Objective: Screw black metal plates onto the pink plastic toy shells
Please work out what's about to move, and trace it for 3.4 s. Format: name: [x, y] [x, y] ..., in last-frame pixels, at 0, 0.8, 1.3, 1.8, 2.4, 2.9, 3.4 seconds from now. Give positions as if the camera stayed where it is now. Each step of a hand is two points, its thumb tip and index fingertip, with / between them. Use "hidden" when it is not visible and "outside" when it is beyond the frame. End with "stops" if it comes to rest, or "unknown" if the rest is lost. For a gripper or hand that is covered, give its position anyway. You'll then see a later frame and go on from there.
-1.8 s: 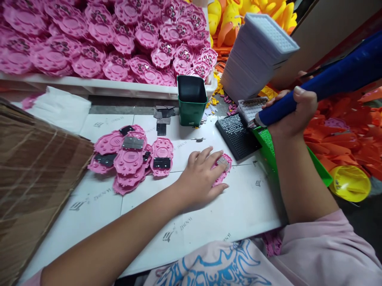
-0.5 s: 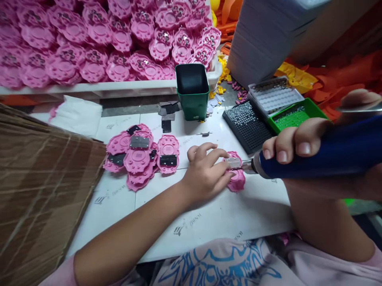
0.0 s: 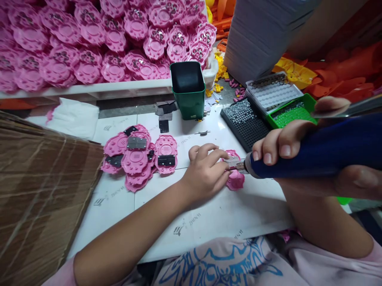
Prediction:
blue electric screwdriver: [325, 149] [349, 139] [347, 133] [331, 144] [355, 138] outside [361, 123]
left hand: [229, 170]/[227, 170] [237, 194]/[235, 167] [235, 193]/[235, 168] [236, 194]/[235, 168] [237, 193]/[236, 169] [234, 192]/[233, 164] [242, 201]/[235, 166]

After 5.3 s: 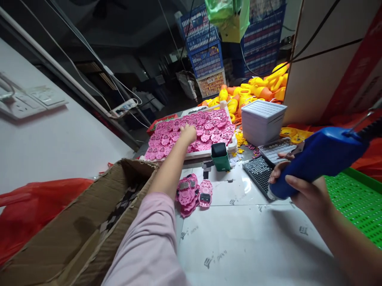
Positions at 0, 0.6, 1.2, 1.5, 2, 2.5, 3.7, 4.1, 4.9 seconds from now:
blue electric screwdriver: [313, 160] [314, 160] [312, 159] [314, 159] [314, 158] [314, 158] [316, 160] [311, 162] [320, 155]
left hand: [203, 134]/[201, 129] [197, 147]/[195, 141] [202, 146]/[200, 139] [201, 146]/[200, 138] [200, 135]/[197, 129] [199, 142]/[198, 141] [231, 217]/[236, 215] [235, 223]/[237, 223] [210, 175]/[206, 174]
right hand: [283, 175]/[282, 159] [283, 175]/[282, 162] [282, 172]/[284, 160] [284, 173]/[284, 161] [284, 173]/[281, 156] [283, 174]/[282, 155] [290, 173]/[288, 154] [290, 173]/[286, 154] [286, 174]/[288, 157]

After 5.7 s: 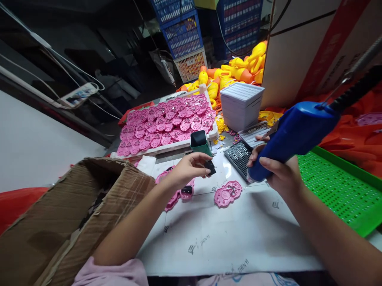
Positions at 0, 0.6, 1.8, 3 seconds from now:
blue electric screwdriver: [289, 137] [291, 134] [290, 136] [278, 104]
black metal plate: [210, 168] [230, 189] [232, 190] [230, 193]
left hand: [212, 172]/[211, 161] [230, 194]/[233, 187] [235, 197]/[236, 190] [230, 197]/[237, 188]
right hand: [257, 158]/[260, 145] [258, 155]/[260, 151] [261, 155]/[261, 138] [255, 119]/[260, 116]

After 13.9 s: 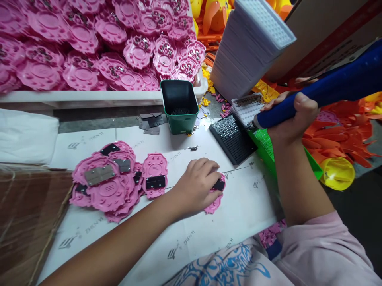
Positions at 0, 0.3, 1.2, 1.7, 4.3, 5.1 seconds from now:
blue electric screwdriver: [325, 90] [331, 88] [288, 142] [263, 174] hidden [308, 108]
left hand: [221, 192]/[220, 180] [220, 192]/[221, 180] [222, 185]/[218, 175] [218, 184]/[219, 178] [216, 184]/[217, 178] [222, 197]/[221, 173]
right hand: [294, 96]/[288, 88] [299, 95]/[299, 93] unknown

